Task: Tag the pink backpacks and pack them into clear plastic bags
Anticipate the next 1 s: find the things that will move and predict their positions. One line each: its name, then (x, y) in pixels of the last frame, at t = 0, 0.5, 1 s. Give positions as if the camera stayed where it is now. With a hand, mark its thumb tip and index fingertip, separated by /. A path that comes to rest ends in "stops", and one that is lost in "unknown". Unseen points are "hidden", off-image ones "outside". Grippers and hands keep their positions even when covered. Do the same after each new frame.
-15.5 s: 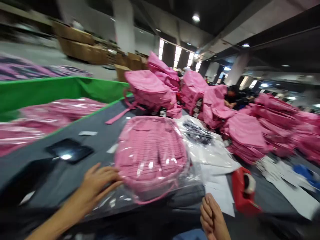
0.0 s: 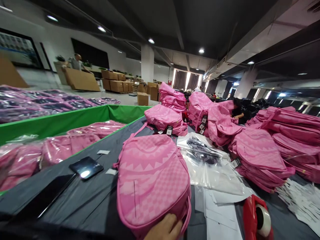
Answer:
pink backpack with shark-mouth print: (153, 181) (148, 174) (147, 174)
left hand: (187, 224)/(183, 218) (144, 218)/(154, 216) (115, 223)/(119, 206)

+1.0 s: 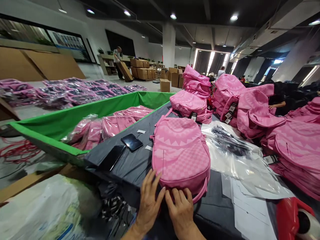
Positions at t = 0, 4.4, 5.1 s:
pink backpack with shark-mouth print: (180, 155) (167, 154) (167, 154)
white translucent wrapping sheet: hidden (182, 222) (164, 200)
black hang tag with white label: hidden (160, 220) (170, 216)
left hand: (159, 187)/(161, 176) (157, 204)/(160, 208) (164, 210)/(164, 205)
right hand: (172, 196)/(167, 191) (185, 204)/(190, 207) (163, 193)/(168, 186)

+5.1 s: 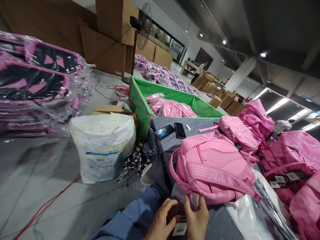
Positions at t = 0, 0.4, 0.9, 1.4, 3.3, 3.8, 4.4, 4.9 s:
white translucent wrapping sheet: (181, 203) (182, 199) (181, 218) (177, 208) hidden hidden (189, 233) (191, 216)
black hang tag with white label: (180, 225) (179, 218) hidden hidden hidden hidden (185, 233) hidden
left hand: (177, 213)/(179, 208) (183, 192)/(184, 191) (188, 191)/(186, 191) (186, 195)/(186, 196) unknown
right hand: (186, 197)/(189, 194) (190, 197)/(190, 193) (192, 187)/(190, 191) (183, 207)/(181, 200) unknown

